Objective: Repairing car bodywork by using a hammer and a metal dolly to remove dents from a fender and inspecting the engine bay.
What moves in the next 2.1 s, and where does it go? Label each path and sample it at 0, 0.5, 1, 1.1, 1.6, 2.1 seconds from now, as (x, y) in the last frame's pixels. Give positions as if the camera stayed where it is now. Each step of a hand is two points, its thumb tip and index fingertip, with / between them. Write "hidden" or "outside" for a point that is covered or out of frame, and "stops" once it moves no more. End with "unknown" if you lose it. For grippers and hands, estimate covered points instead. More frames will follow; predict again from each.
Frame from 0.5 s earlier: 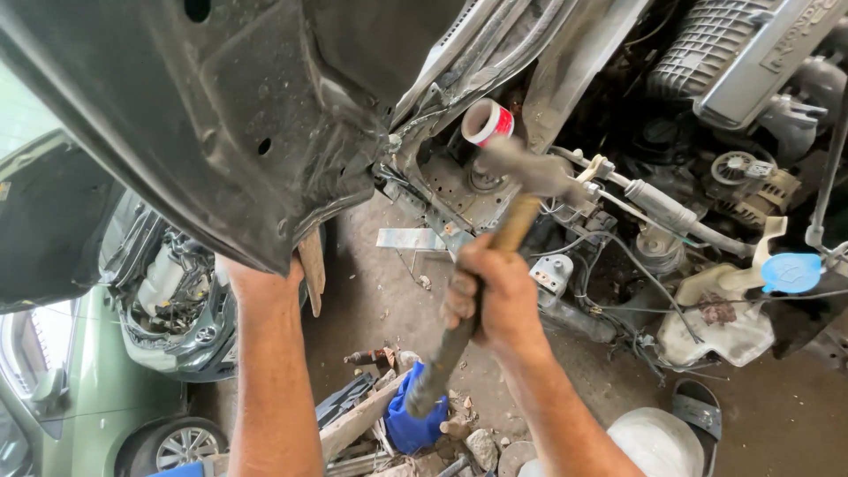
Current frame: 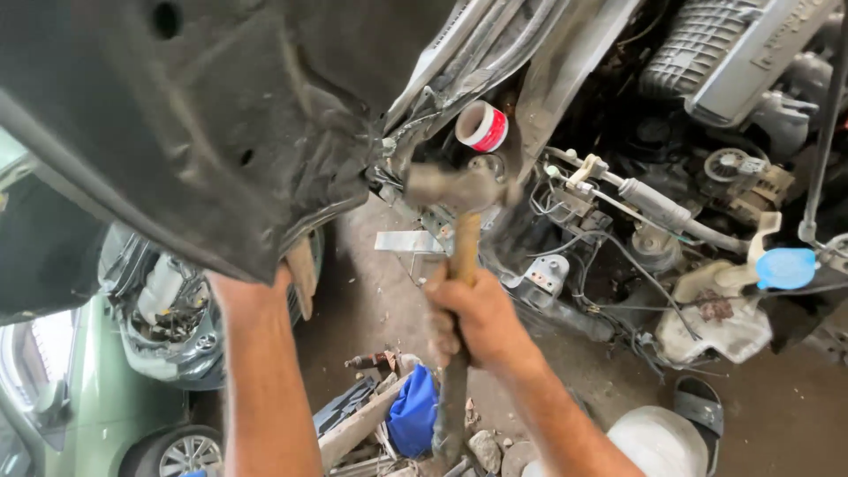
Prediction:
ball-peen hammer with wooden handle: (464, 265) (429, 284) (399, 279) (433, 271) (423, 281) (382, 281)
left hand: (230, 208)/(230, 177) (246, 232)/(249, 204) (257, 272)/(262, 246) (253, 272)/(258, 247) (248, 276)/(255, 251) (246, 275)/(256, 252)
right hand: (431, 286)/(443, 293) (399, 300)/(413, 313) (373, 306)/(388, 315) (390, 302)/(409, 315) (403, 293)/(404, 301) (368, 297)/(375, 311)

